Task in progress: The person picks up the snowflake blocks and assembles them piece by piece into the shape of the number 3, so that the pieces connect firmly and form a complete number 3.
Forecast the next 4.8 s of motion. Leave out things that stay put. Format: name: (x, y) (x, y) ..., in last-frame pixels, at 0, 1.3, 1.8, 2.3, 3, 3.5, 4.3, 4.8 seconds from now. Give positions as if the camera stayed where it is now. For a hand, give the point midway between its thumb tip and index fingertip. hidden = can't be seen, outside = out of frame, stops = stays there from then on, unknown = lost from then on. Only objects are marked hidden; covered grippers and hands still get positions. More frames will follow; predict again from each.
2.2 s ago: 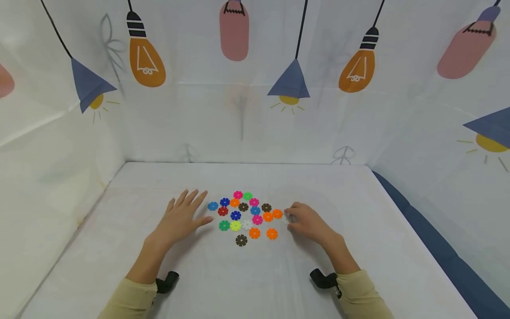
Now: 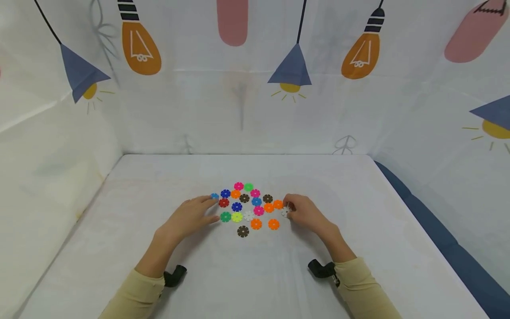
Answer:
white snowflake block: (286, 212) (270, 204) (258, 208) (249, 214) (245, 214) stops
left hand: (217, 213) (227, 214) (237, 216) (244, 217) (239, 218) stops
right hand: (288, 214) (273, 202) (261, 205) (251, 210) (250, 214) (265, 215) (276, 228) (276, 227)

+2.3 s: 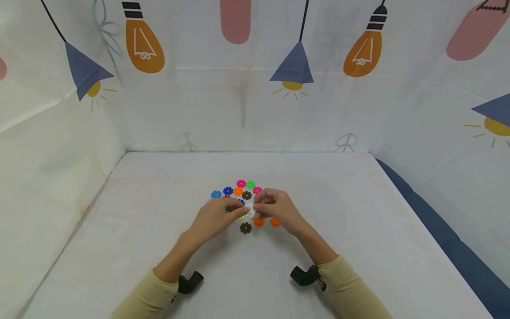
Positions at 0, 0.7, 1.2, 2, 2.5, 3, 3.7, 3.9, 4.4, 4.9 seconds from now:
orange snowflake block: (276, 222) (276, 222) (276, 222) (276, 222) (275, 220) (275, 221) (273, 216) (272, 213) (269, 207) (263, 205)
right hand: (254, 207) (253, 211) (268, 212) (279, 225) (278, 224) (278, 224) (276, 223) (276, 220) (269, 211) (265, 210)

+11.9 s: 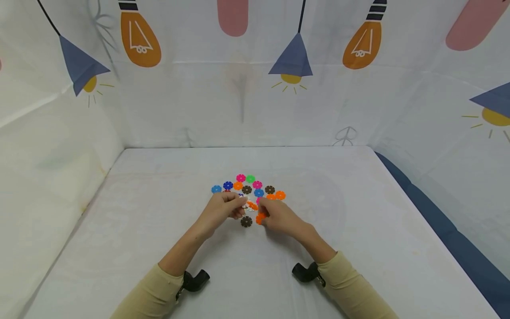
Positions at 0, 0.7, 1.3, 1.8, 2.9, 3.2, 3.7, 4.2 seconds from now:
orange snowflake block: (261, 219) (260, 212) (260, 204) stops
right hand: (262, 221) (262, 216) (261, 207) stops

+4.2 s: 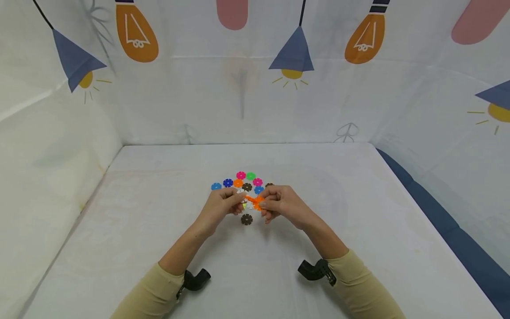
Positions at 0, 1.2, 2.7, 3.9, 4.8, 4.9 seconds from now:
orange snowflake block: (250, 199) (246, 194) (249, 195) (246, 192) stops
orange snowflake block: (258, 204) (255, 199) (257, 200) (255, 196) (254, 192) (254, 190)
left hand: (243, 201) (238, 197) (241, 197) (237, 196) stops

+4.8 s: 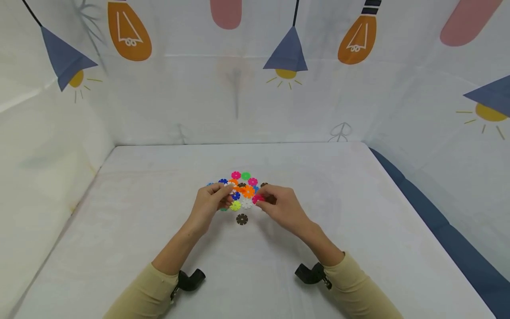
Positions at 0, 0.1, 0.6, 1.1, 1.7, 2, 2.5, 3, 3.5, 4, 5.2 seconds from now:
white snowflake block: (231, 187) (230, 186) (232, 187) (235, 190) (234, 190) (235, 193) (233, 202) (231, 216) (228, 212) (225, 210) (228, 213)
orange snowflake block: (240, 190) (240, 189) (242, 190) (244, 193) (244, 194) (244, 194) (242, 199) (239, 212) (236, 207) (233, 203) (236, 207)
orange snowflake block: (249, 191) (249, 190) (250, 192) (253, 195) (254, 197) (253, 197) (250, 201) (248, 207) (244, 202) (241, 198) (244, 202)
pink snowflake block: (257, 199) (258, 200) (260, 200) (264, 203) (264, 205) (264, 204) (262, 208) (259, 211) (255, 207) (252, 201) (252, 203)
left hand: (232, 193) (232, 192) (234, 194) (236, 197) (236, 197) (236, 194) (240, 198) (246, 207) (241, 201) (237, 197) (240, 201)

